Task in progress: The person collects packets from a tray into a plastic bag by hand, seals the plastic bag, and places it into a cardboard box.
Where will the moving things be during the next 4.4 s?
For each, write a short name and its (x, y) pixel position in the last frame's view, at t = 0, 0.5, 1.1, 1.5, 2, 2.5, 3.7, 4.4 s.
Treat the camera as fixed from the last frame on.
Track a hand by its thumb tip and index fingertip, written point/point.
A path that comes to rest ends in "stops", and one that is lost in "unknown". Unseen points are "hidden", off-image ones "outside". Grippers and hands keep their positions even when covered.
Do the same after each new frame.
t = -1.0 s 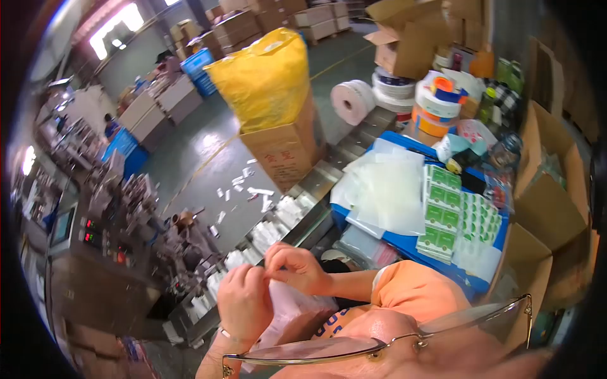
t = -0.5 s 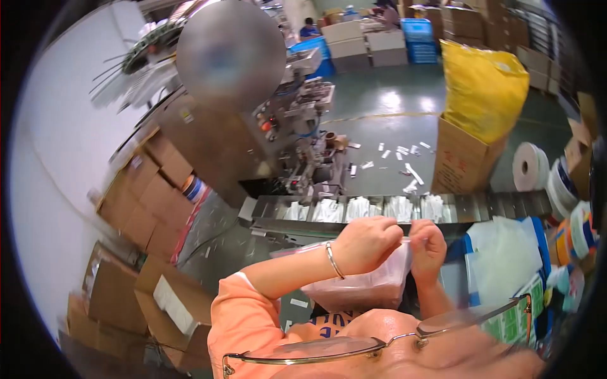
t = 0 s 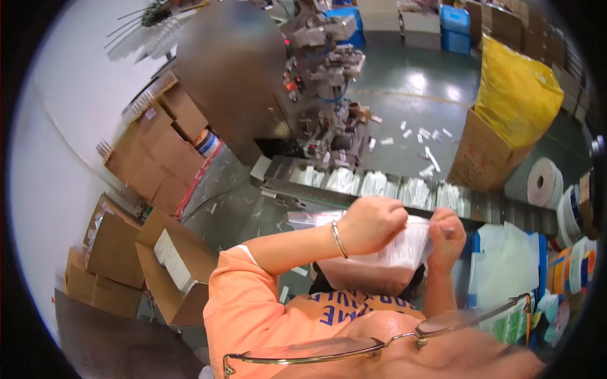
clear zip bag of white packets: (372, 262) (386, 247) (383, 247) (365, 241) (374, 260) (339, 260) (345, 257) (360, 228)
left hand: (401, 231)/(398, 224) (380, 227)/(377, 224) (342, 230)/(340, 225) (431, 245)/(433, 239) (331, 243)/(332, 238) (397, 284)/(393, 273) (277, 225)/(272, 224) (307, 240)/(319, 231)
right hand: (427, 226)/(435, 231) (441, 231)/(446, 233) (447, 234)/(447, 237) (438, 247)/(441, 243) (461, 236)/(449, 245) (366, 249)/(357, 247) (416, 256)/(430, 257) (389, 262)/(401, 241)

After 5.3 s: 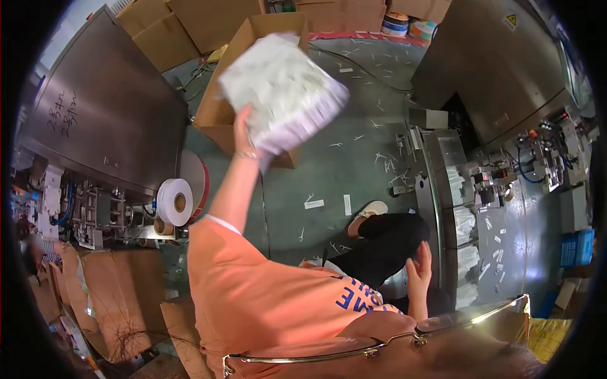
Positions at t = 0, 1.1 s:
clear zip bag of white packets: (282, 92) (271, 84)
left hand: (250, 105)/(260, 98) (288, 136)/(284, 128)
right hand: (408, 262)/(422, 243) (407, 230)/(413, 217)

